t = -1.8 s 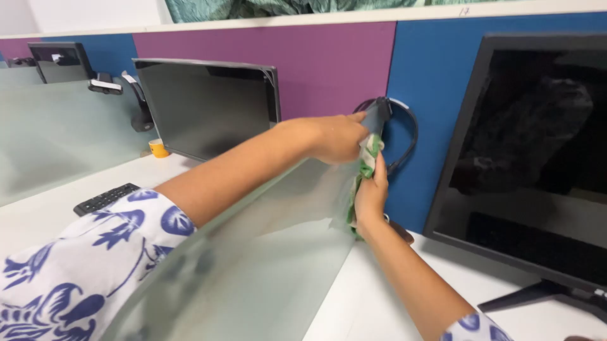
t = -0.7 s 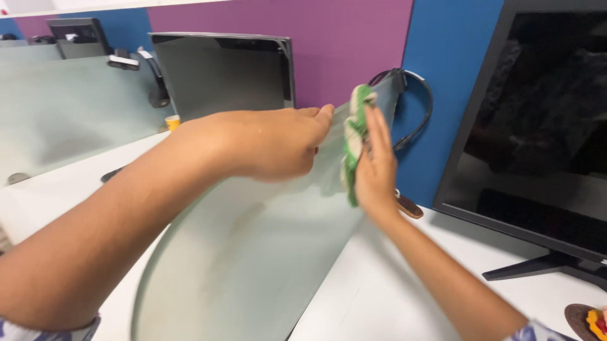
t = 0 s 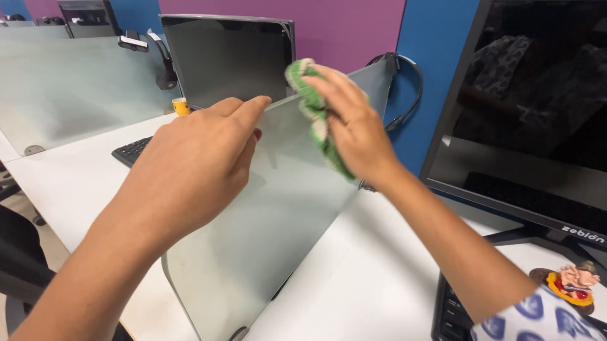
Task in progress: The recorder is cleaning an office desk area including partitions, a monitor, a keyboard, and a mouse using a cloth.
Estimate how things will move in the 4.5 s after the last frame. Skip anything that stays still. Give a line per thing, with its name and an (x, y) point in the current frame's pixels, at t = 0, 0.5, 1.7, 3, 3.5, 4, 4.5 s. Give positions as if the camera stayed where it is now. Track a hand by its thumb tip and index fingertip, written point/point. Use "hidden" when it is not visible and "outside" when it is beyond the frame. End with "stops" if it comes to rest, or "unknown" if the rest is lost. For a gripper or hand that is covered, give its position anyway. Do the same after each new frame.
green and white striped cloth: (318, 116) (279, 173) (285, 219) (334, 199) (312, 183) (334, 138) hidden
left hand: (250, 134)/(259, 101) (267, 133)/(258, 81) (230, 223)/(199, 165) (294, 212)/(293, 168) (283, 254)/(274, 200) (322, 254)/(319, 203) (368, 235)/(352, 193)
right hand: (331, 117)/(306, 76) (298, 145)/(260, 107) (256, 306)/(245, 302) (291, 253)/(313, 197) (273, 243)/(268, 202) (345, 161)/(332, 123) (332, 254)/(339, 219)

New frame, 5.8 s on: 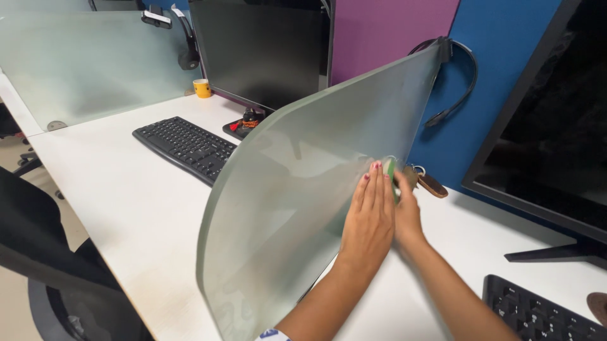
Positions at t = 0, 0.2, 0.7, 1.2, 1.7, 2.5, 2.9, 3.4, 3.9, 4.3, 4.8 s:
green and white striped cloth: (390, 172) (391, 168) (403, 167) (406, 158) (435, 133) (446, 95) (502, 12) outside hidden outside outside
left hand: (382, 211)/(383, 174) (380, 209)/(378, 175) (398, 216)/(396, 185) (405, 208)/(401, 176) (414, 212)/(415, 174) (424, 165)/(428, 124) (486, 89)/(474, 38) outside outside outside outside
right hand: (381, 187)/(392, 165) (387, 176)/(392, 152) (397, 177)/(408, 158) (404, 171)/(408, 150) (438, 158)/(430, 129) (447, 119)/(453, 82) (510, 38)/outside outside unknown

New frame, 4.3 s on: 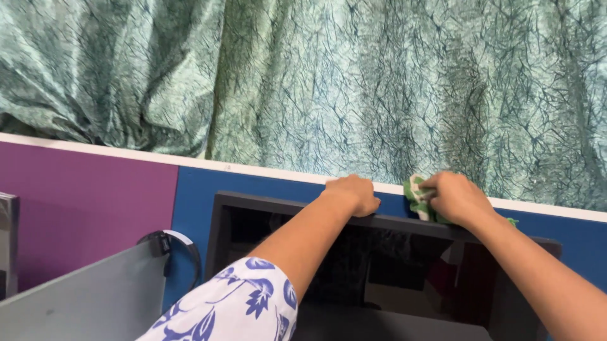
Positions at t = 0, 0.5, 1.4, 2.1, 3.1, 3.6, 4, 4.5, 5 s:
green and white striped cloth: (421, 198) (409, 203) (454, 202) (512, 202) outside outside (566, 214) (535, 207) (513, 219)
left hand: (378, 203)/(365, 195) (388, 205)/(380, 198) (393, 199)/(385, 191) (435, 186)/(422, 176) (515, 196)/(496, 187) (520, 197)/(500, 190) (522, 205)/(502, 192) (429, 180)/(422, 173) (330, 179)/(331, 172)
right hand: (436, 203)/(420, 188) (425, 200)/(403, 180) (465, 202)/(443, 182) (524, 200)/(490, 180) outside/(587, 179) outside (561, 210)/(531, 181) (532, 198)/(519, 173) (508, 210)/(502, 183)

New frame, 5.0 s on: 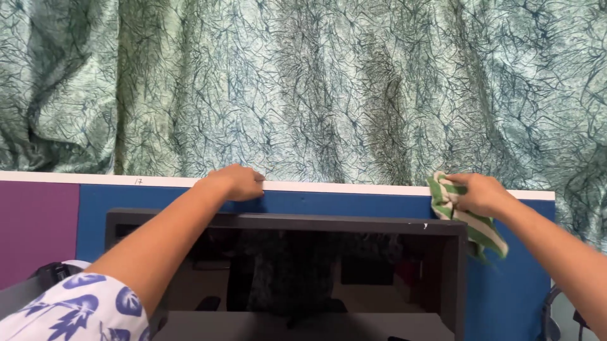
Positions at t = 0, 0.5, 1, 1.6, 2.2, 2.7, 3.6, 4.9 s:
green and white striped cloth: (457, 213) (328, 190) (384, 193) (325, 191) (262, 184) (207, 181) (137, 192) (321, 287)
left hand: (260, 193)/(265, 183) (257, 195)/(267, 175) (253, 187)/(268, 174) (222, 191)/(225, 181) (178, 193)/(191, 168) (130, 190)/(145, 165) (100, 194)/(114, 180) (183, 289)/(179, 248)
right hand: (451, 205)/(444, 176) (342, 207)/(326, 166) (395, 205)/(387, 173) (335, 203)/(325, 171) (264, 185)/(267, 172) (209, 186)/(211, 165) (144, 190)/(135, 178) (327, 278)/(321, 244)

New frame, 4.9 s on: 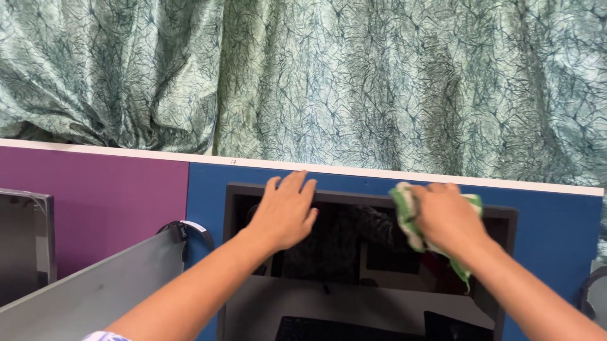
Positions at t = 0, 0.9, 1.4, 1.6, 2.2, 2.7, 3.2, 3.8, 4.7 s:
green and white striped cloth: (415, 223) (569, 200) (572, 257) (567, 272) (600, 209) (580, 203) (536, 239) (486, 289) (466, 333)
left hand: (312, 210)/(309, 180) (470, 208)/(460, 172) (498, 203)/(490, 167) (497, 203)/(489, 167) (501, 202)/(491, 164) (538, 177)/(535, 175) (493, 201)/(486, 211) (447, 259)/(452, 216) (420, 311)/(435, 273)
right hand: (423, 215)/(415, 190) (576, 201)/(553, 172) (547, 227)/(549, 207) (536, 253)/(525, 246) (589, 184)/(588, 172) (577, 178)/(575, 155) (502, 241)/(507, 205) (479, 320)/(456, 297) outside/(439, 340)

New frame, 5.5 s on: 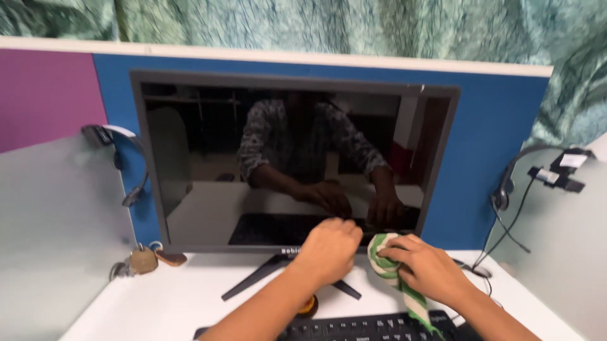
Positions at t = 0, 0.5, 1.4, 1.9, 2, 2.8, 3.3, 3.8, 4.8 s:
green and white striped cloth: (391, 265) (401, 307) (400, 289) stops
black Zebion monitor: (294, 166) (294, 166) (323, 172) (307, 172) (306, 169) (316, 166) (322, 169) stops
left hand: (348, 253)/(359, 228) (364, 302)/(360, 289) (388, 301)/(386, 267) (385, 279)/(382, 258) (381, 268)/(380, 247) (343, 225)/(351, 220) (316, 251)/(317, 246) (314, 163)/(322, 128) (344, 102)/(342, 84)
right hand: (404, 271)/(380, 252) (414, 304)/(400, 287) (425, 176)/(424, 200) (409, 168)/(424, 194) (409, 169)/(420, 190) (336, 182)/(343, 131) (329, 193)/(346, 129) (329, 189)/(342, 124) (340, 201)/(347, 140)

